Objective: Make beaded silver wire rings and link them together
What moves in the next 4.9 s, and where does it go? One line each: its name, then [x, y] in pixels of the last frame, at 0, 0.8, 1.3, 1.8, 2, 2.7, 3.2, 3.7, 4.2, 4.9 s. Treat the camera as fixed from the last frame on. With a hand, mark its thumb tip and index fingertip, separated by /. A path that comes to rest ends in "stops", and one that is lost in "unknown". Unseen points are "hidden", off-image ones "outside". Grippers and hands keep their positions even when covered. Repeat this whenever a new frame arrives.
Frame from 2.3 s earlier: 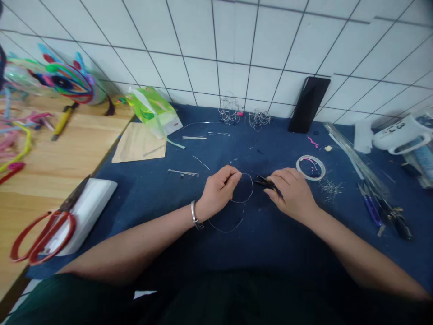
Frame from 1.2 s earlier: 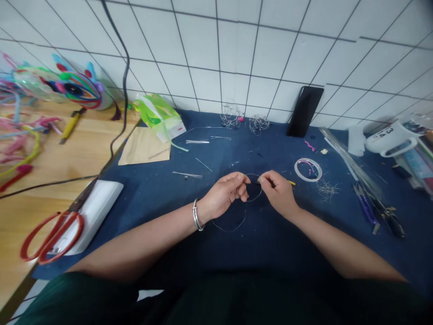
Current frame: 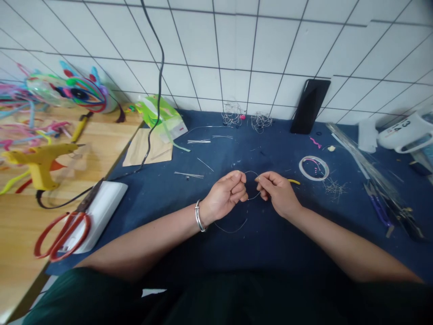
beaded silver wire ring: [250, 185] [249, 195] [255, 182] [253, 186] [252, 186] [248, 188] [249, 192] [254, 182] [253, 182] [254, 190]
left hand: [241, 173]/[244, 182] [246, 176]/[247, 187] [242, 174]/[250, 180] [242, 174]/[245, 179] [242, 173]/[244, 180] [242, 174]/[243, 179] [245, 177]/[247, 182] [245, 175]/[254, 180] [245, 177]/[248, 181] [248, 182]/[254, 181]
right hand: [261, 179]/[257, 181] [256, 185]/[253, 190] [266, 177]/[261, 178] [264, 177]/[260, 181] [263, 178]/[258, 182] [259, 181]/[255, 183] [259, 180]/[255, 186] [267, 174]/[263, 177] [266, 174]/[262, 177] [264, 177]/[260, 181]

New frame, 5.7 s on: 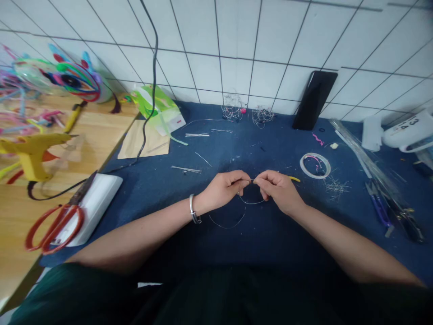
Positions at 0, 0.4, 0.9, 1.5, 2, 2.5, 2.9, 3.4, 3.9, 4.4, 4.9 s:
beaded silver wire ring: [252, 191] [253, 193] [253, 195] [249, 181] [246, 188] [248, 188] [245, 179] [247, 177] [244, 184] [244, 185] [251, 174]
left hand: [248, 182]/[252, 186] [247, 184]/[252, 187] [246, 186]/[249, 190] [240, 173]/[242, 179] [241, 178]/[245, 176] [242, 178]/[244, 177] [237, 171]/[239, 173] [237, 172]/[239, 172] [241, 176]/[247, 169] stops
right hand: [258, 180]/[255, 185] [258, 180]/[256, 186] [256, 183]/[255, 189] [259, 176]/[255, 178] [257, 180]/[250, 182] [258, 179]/[253, 181] [258, 178]/[253, 174] [259, 178]/[255, 184] [254, 185]/[254, 194] [254, 182]/[254, 191] [260, 175]/[256, 183]

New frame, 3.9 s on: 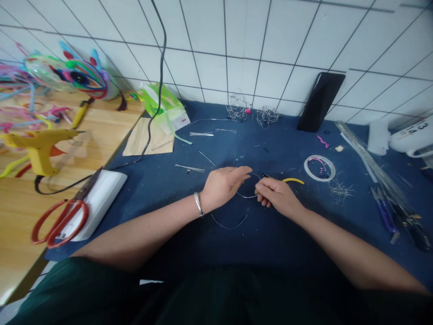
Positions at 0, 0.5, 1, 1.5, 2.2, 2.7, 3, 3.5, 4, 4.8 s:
beaded silver wire ring: [249, 185] [249, 185] [255, 173] [247, 176] [225, 149] hidden hidden hidden [220, 150] [219, 148]
curved silver wire piece: [231, 228] [231, 228] [231, 228] [231, 228] [231, 228] [231, 228] [231, 228] [231, 228] [231, 228] [237, 213]
yellow-handled pliers: [290, 180] [290, 180] [290, 180] [290, 180] [290, 180] [290, 180] [290, 180] [290, 180] [290, 180] [282, 185]
left hand: [245, 177]/[251, 170] [246, 176]/[248, 171] [249, 176]/[250, 170] [238, 177]/[243, 167] [218, 148]/[220, 142] [232, 156]/[238, 138] [234, 162]/[239, 146] [227, 153]/[231, 142] [227, 164]/[229, 155] [247, 177]/[245, 182]
right hand: [258, 186]/[257, 196] [258, 183]/[258, 192] [264, 177]/[260, 184] [263, 178]/[257, 183] [242, 227]/[242, 220] [242, 224]/[241, 219] [243, 223]/[241, 218] [244, 224]/[241, 219] [251, 223]/[244, 213] [286, 193]/[283, 183]

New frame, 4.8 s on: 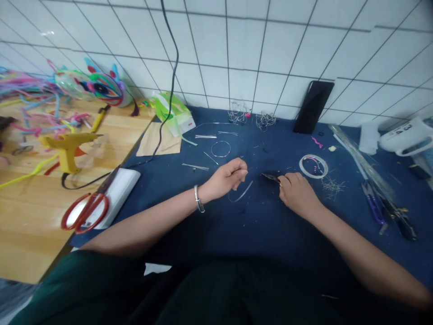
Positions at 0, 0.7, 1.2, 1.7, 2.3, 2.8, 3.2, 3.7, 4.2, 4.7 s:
curved silver wire piece: [237, 200] [255, 179] [258, 183] [260, 183] [260, 183] [264, 157] [252, 154] [245, 159] [269, 187] [272, 189]
yellow-handled pliers: [277, 181] [279, 177] [280, 178] [281, 178] [281, 179] [274, 177] [274, 178] [273, 178] [277, 176] [287, 184]
left hand: [246, 172]/[244, 176] [260, 169]/[265, 170] [261, 171]/[266, 170] [261, 171]/[266, 170] [262, 172]/[266, 170] [263, 174]/[264, 176] [262, 176]/[262, 178] [263, 177]/[262, 180] [262, 175]/[261, 172] [258, 175]/[259, 174]
right hand: [281, 188]/[279, 179] [277, 182]/[277, 178] [277, 183]/[277, 180] [277, 183]/[278, 180] [278, 184]/[279, 183] [278, 184]/[280, 175] [276, 186]/[277, 174] [275, 186]/[275, 173] [277, 184]/[280, 172] [292, 177]/[281, 177]

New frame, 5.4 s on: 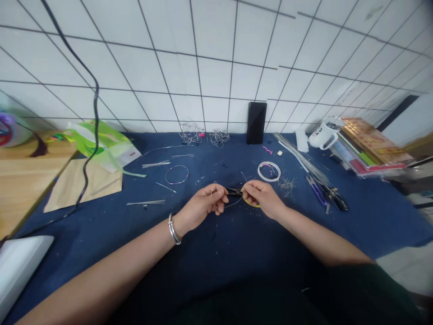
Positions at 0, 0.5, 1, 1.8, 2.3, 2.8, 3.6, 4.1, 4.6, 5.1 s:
curved silver wire piece: [232, 204] [242, 214] [245, 173] [249, 179] [250, 181] [251, 184] [207, 197] [191, 211] [186, 209] [180, 208]
left hand: [224, 190]/[227, 194] [245, 191]/[248, 189] [259, 176]/[260, 179] [262, 182]/[263, 186] [263, 185]/[263, 188] [263, 185]/[263, 189] [224, 194]/[226, 197] [199, 204]/[206, 202] stops
right hand: [247, 186]/[243, 192] [246, 193]/[246, 201] [277, 168]/[275, 169] [271, 168]/[272, 170] [278, 173]/[276, 175] unknown

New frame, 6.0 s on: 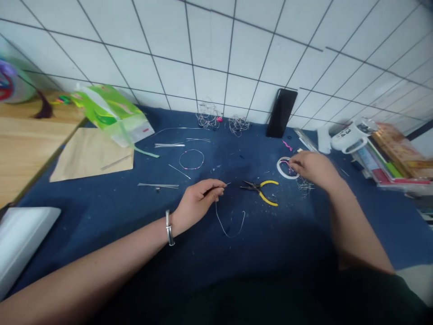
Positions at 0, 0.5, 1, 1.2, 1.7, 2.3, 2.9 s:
curved silver wire piece: [227, 235] [227, 235] [231, 235] [233, 237] [227, 249] [229, 247] [230, 245]
left hand: [220, 189]/[225, 186] [221, 189]/[226, 186] [221, 190]/[226, 187] [221, 191]/[226, 188] [219, 195]/[227, 194] stops

